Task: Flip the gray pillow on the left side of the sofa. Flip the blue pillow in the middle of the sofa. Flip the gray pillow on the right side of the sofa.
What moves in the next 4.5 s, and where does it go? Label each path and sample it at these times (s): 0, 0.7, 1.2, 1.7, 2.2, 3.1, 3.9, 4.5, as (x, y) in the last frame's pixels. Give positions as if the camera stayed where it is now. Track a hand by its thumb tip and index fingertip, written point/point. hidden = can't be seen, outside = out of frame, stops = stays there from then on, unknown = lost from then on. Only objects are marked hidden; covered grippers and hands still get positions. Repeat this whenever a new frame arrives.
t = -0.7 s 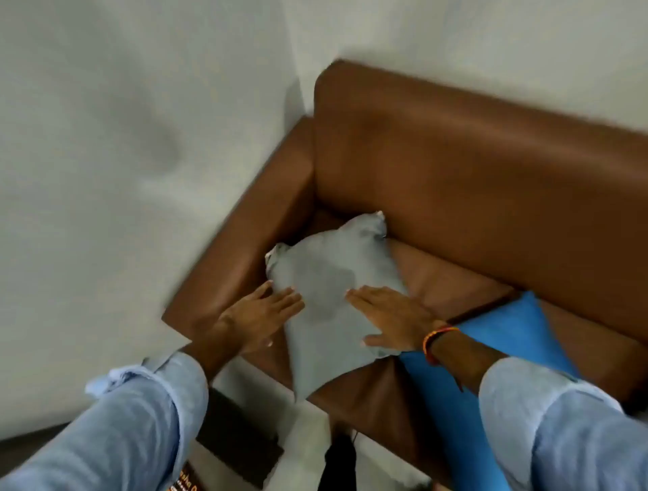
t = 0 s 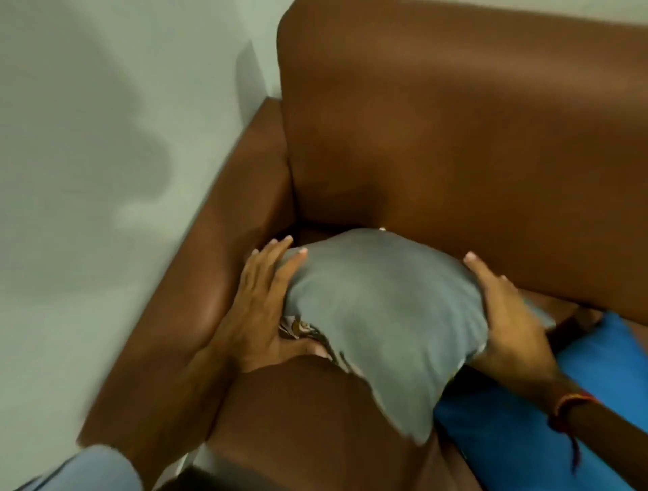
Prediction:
gray pillow with cream floral side: (385, 314) (375, 208) (369, 219) (373, 233) (373, 233) (373, 233) hidden hidden
blue pillow with fan-patterned side: (557, 425) (557, 425) (557, 425) (557, 425) outside outside outside outside
left hand: (321, 342)/(298, 252) (328, 184)/(302, 153) (367, 214)/(347, 176) outside/(578, 480) outside/(613, 352) outside/(632, 252) outside outside
right hand: (435, 336)/(464, 257) (438, 198)/(468, 222) (491, 259)/(525, 198) outside outside outside outside outside

